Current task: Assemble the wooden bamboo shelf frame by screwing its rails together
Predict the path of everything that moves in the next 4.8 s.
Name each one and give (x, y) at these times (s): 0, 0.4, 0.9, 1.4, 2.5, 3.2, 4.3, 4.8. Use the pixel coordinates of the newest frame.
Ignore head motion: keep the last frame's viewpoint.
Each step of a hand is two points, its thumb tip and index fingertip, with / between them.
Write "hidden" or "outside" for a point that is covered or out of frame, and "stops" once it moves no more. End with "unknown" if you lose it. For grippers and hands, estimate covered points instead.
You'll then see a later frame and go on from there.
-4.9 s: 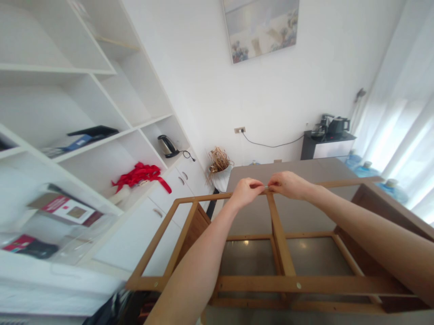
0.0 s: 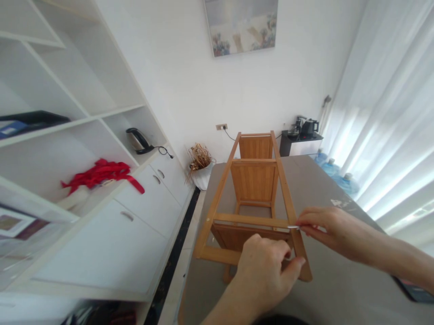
small metal hex key: (294, 227) (291, 230) (289, 229) (283, 179) (280, 180) (286, 224) (292, 226) (291, 223)
left hand: (303, 263)/(290, 269) (295, 255)/(287, 268) (293, 255)/(286, 269) (293, 257)/(287, 270) (293, 255)/(287, 267) (280, 233)/(283, 235) (287, 227)/(292, 236) (286, 224)/(288, 233)
right hand: (303, 227)/(303, 236) (302, 228)/(308, 240) (301, 227)/(305, 239) (293, 183)/(291, 187) (288, 186)/(288, 191) (300, 225)/(305, 235) stops

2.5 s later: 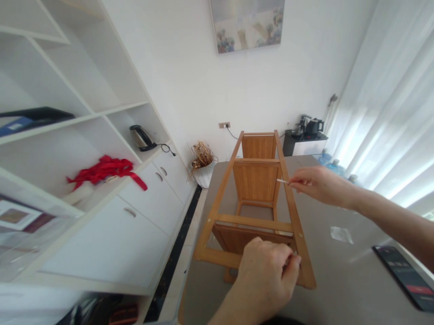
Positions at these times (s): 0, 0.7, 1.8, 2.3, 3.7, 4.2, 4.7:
small metal hex key: (283, 181) (289, 228) (296, 231) (294, 227) (298, 217) (289, 233) (288, 232)
left hand: (296, 261)/(289, 273) (282, 238)/(285, 240) (290, 232)/(295, 241) (289, 229)/(291, 238) (294, 216)/(303, 224) (290, 236)/(290, 229) (288, 235)/(289, 228)
right hand: (292, 188)/(291, 194) (303, 229)/(309, 240) (305, 233)/(305, 241) (303, 231)/(306, 240) (319, 232)/(298, 232) (311, 232)/(318, 240) (305, 230)/(325, 242)

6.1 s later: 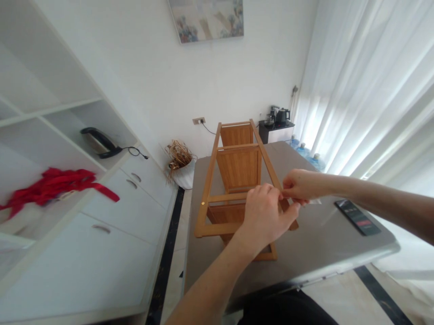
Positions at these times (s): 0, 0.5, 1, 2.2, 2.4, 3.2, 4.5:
bamboo shelf frame: (239, 172) (246, 168) (249, 164) (250, 163) (249, 164) (259, 156) (268, 152)
small metal hex key: hidden hidden (299, 198) (300, 200) (300, 201) (291, 199) (279, 196)
left hand: (297, 204)/(284, 202) (311, 203)/(293, 204) (309, 203)/(292, 204) (302, 203)/(295, 202) (301, 203)/(295, 202) (292, 202)/(293, 203) (282, 205)/(284, 202)
right hand: (284, 195)/(296, 203) (286, 197)/(294, 203) (289, 196)/(293, 204) (288, 195)/(292, 204) (288, 194)/(292, 205) (276, 183)/(273, 189) (274, 182)/(273, 188)

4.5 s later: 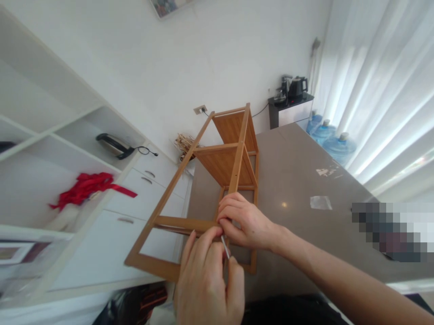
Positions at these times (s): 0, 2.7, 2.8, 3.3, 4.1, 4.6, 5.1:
bamboo shelf frame: (224, 172) (192, 197) (192, 197) (192, 199) stops
small metal hex key: (225, 246) hidden hidden hidden hidden (267, 312) (243, 278)
left hand: (226, 262)/(229, 256) (231, 231)/(238, 238) (235, 233)/(243, 240) (234, 233)/(246, 241) (237, 232)/(248, 241) (237, 231)/(250, 242) (247, 300)/(247, 318)
right hand: (224, 222)/(222, 229) (237, 257)/(259, 269) (242, 260)/(263, 274) (253, 264)/(280, 290) (243, 267)/(272, 298) (240, 265)/(273, 294) (249, 261)/(269, 287)

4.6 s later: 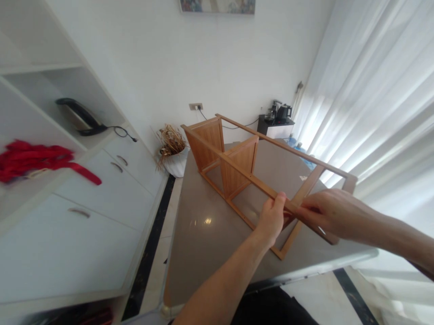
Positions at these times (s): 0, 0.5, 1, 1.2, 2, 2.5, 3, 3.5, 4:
bamboo shelf frame: (239, 172) (238, 170) (239, 172) (241, 171) (255, 166) (260, 164) (274, 161) (274, 157) (272, 157)
small metal hex key: (321, 231) (295, 220) (307, 219) (310, 218) (319, 222) (308, 219) stops
left hand: (285, 191)/(289, 203) (306, 228)/(301, 246) (326, 220)/(332, 244) (324, 221)/(332, 244) (332, 228)/(330, 241) (321, 237)/(326, 250) (324, 234)/(335, 248) (330, 230)/(334, 241) (325, 235)/(336, 244)
right hand: (295, 209)/(322, 223) (298, 210)/(319, 219) (296, 212)/(315, 224) (297, 207)/(302, 215) (295, 203)/(291, 206) (294, 198)/(303, 210) (298, 197)/(305, 209) (298, 199)/(303, 208) (299, 202)/(303, 209)

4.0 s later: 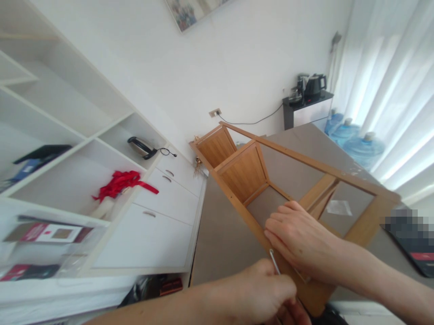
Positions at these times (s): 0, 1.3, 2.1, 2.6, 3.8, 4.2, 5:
bamboo shelf frame: (245, 177) (229, 183) (221, 187) (234, 180) (219, 219) (213, 225) (199, 244)
small metal hex key: (275, 263) (273, 269) (283, 271) (290, 294) (293, 257) (282, 243) (261, 214)
left hand: (288, 303)/(306, 320) (283, 290)/(282, 315) (243, 215)/(252, 221) (232, 188)/(231, 185) (226, 197)/(224, 198) (194, 264)/(191, 263) (191, 192)/(189, 187)
right hand: (273, 240)/(280, 249) (271, 258)/(278, 273) (280, 264)/(279, 265) (288, 277)/(287, 271) (291, 247)/(286, 240) (266, 299)/(264, 306) (270, 224)/(269, 219)

